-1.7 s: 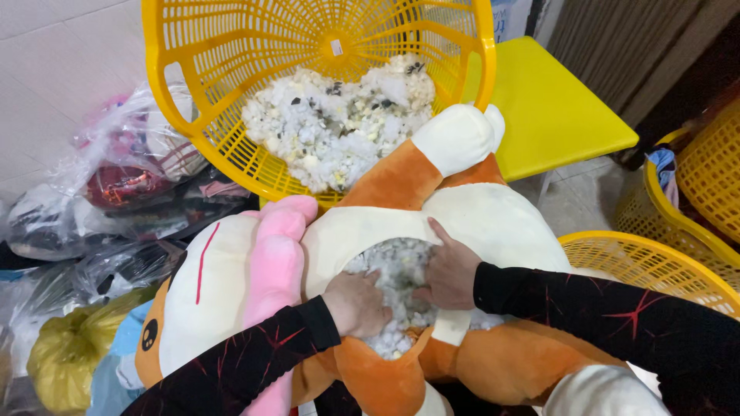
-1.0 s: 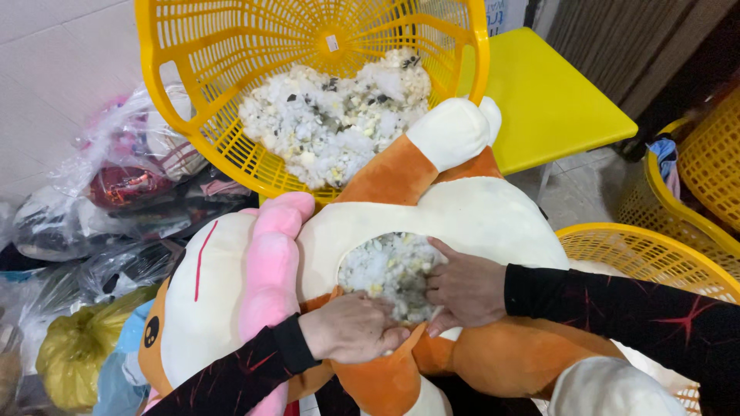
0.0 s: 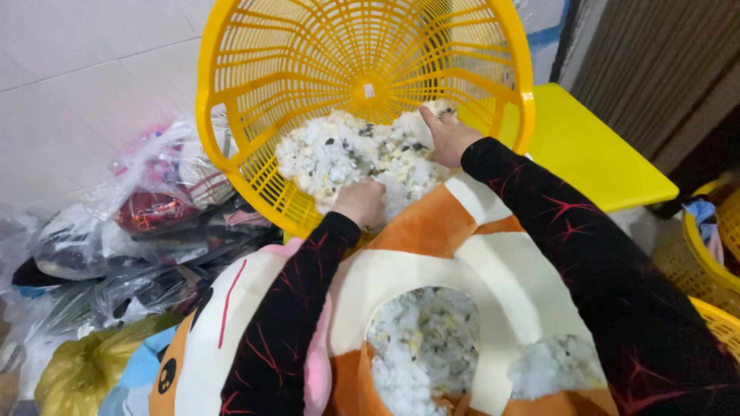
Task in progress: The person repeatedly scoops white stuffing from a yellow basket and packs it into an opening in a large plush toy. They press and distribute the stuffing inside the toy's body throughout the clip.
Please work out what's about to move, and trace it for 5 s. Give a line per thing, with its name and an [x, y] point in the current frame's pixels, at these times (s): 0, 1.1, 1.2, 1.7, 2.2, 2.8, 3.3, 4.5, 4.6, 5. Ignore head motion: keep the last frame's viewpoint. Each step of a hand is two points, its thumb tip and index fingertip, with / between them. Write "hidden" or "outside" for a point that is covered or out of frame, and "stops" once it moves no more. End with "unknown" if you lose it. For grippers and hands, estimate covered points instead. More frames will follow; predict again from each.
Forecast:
orange and white plush toy: [399, 324] [399, 324] [399, 324] [422, 344] [421, 341] [413, 340] [400, 335] stops
small clump of white stuffing: hidden [427, 119] [422, 147] [420, 328] [433, 342] [437, 348] hidden hidden hidden hidden
large clump of white stuffing: hidden hidden hidden hidden hidden hidden hidden [372, 138] [389, 147] [419, 290]
left hand: [380, 202]/[379, 197] [390, 136]/[386, 122] [368, 136]/[386, 123] [417, 341]/[424, 307] [413, 367]/[418, 354] [421, 372]/[413, 362] [398, 336]/[414, 319] [351, 146]/[354, 130] [365, 157]/[365, 142] [401, 320]/[397, 253]
right hand: [427, 161]/[422, 105] [436, 123]/[434, 109] [431, 147]/[428, 132] [431, 356]/[406, 327] [462, 347]/[465, 344] [461, 358]/[476, 343] [466, 350]/[441, 337] [395, 167]/[424, 105] [412, 180]/[435, 117] [454, 303]/[430, 261]

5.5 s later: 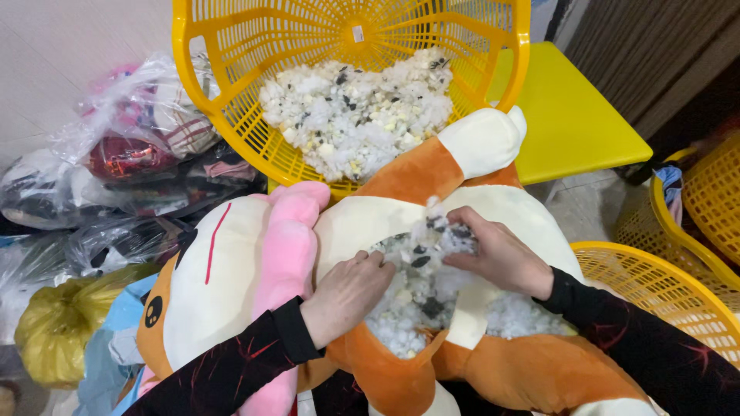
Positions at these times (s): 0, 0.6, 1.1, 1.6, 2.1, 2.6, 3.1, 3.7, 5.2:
large clump of white stuffing: [423, 248] [407, 267] [408, 275] hidden hidden hidden hidden hidden hidden
left hand: [375, 283]/[385, 273] [402, 335]/[400, 291] [388, 306]/[388, 290] [401, 291]/[413, 242] [404, 306]/[397, 282] [406, 306]/[408, 277] [401, 259]/[389, 197] [365, 238]/[364, 195] [401, 306]/[397, 261]
right hand: [445, 261]/[443, 228] [431, 287]/[420, 251] [440, 288]/[422, 270] [435, 282]/[439, 222] [442, 289]/[437, 284] [433, 251]/[427, 241] [407, 249]/[395, 192] [423, 251]/[401, 229] [427, 281]/[410, 244]

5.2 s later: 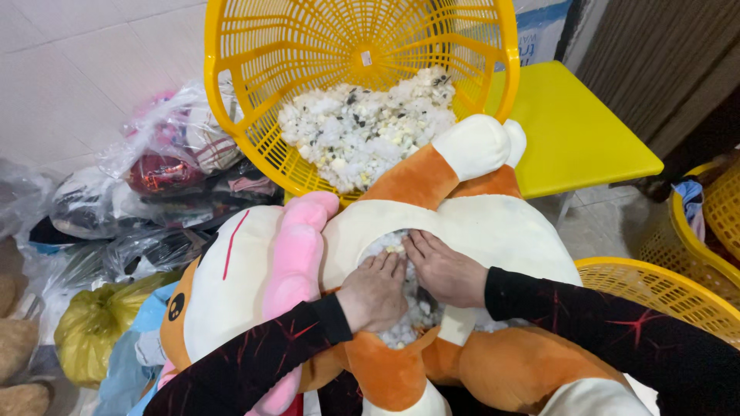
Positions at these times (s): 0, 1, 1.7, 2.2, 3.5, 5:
orange and white plush toy: [391, 284] [386, 276] [384, 270] [384, 270] [382, 267] [382, 276]
small clump of white stuffing: hidden hidden hidden [319, 114] [403, 253] hidden
left hand: [401, 299]/[398, 257] [399, 309]/[399, 276] [352, 159]/[355, 151] [320, 146]/[324, 138] [383, 297]/[393, 273] [383, 289]/[389, 274]
right hand: [426, 276]/[410, 241] [426, 311]/[412, 259] [395, 182]/[400, 171] [385, 162]/[384, 150] [428, 289]/[418, 257] [406, 304]/[400, 263]

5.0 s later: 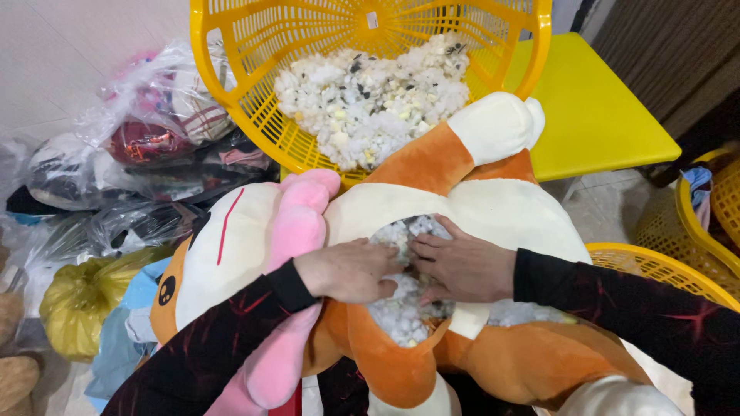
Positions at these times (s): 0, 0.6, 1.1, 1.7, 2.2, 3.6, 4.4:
small clump of white stuffing: hidden hidden [389, 104] [412, 238] [413, 267] hidden hidden
left hand: [393, 288]/[398, 270] [378, 155]/[404, 123] [379, 122]/[381, 115] [396, 270]/[406, 245] [388, 288]/[385, 289] [380, 201]/[361, 197] [420, 192]/[420, 176]
right hand: [418, 305]/[412, 260] [406, 167]/[409, 141] [423, 144]/[440, 94] [435, 273]/[417, 244] [441, 309]/[431, 297] [419, 274]/[402, 241] [457, 192]/[454, 144]

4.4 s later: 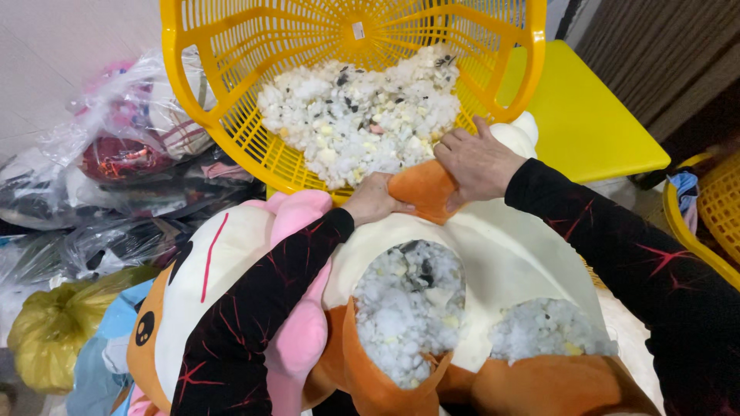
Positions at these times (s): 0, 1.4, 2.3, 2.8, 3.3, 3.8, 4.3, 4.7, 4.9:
left hand: [414, 210]/[414, 192] [337, 130]/[336, 128] [381, 321]/[410, 289] [396, 344]/[380, 335] [395, 348]/[416, 315] [404, 357]/[411, 328] [411, 348]/[405, 298] [358, 213]/[362, 209] [342, 173]/[349, 157]
right hand: [452, 210]/[448, 161] [394, 158]/[396, 120] [444, 353]/[422, 287] [443, 376]/[429, 318] [453, 342]/[437, 316] [456, 385]/[466, 368] [449, 380]/[417, 302] [429, 268]/[428, 251] [389, 172]/[393, 161]

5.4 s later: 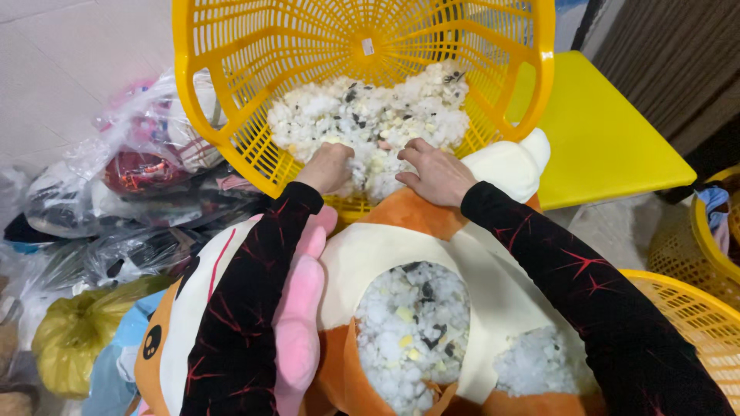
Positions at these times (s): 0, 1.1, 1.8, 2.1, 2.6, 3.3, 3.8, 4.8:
small clump of white stuffing: [353, 168] [414, 283] [412, 325] hidden hidden hidden hidden hidden
left hand: [345, 171]/[352, 159] [379, 322]/[399, 294] [405, 372]/[406, 323] [396, 331]/[381, 309] [387, 341]/[378, 331] [391, 349]/[358, 344] [388, 356]/[365, 351] [349, 168]/[351, 164]
right hand: [400, 178]/[402, 158] [437, 281]/[424, 258] [430, 373]/[414, 308] [421, 319]/[427, 285] [442, 351]/[426, 303] [448, 369]/[503, 348] [457, 361]/[476, 344] [406, 217]/[408, 189]

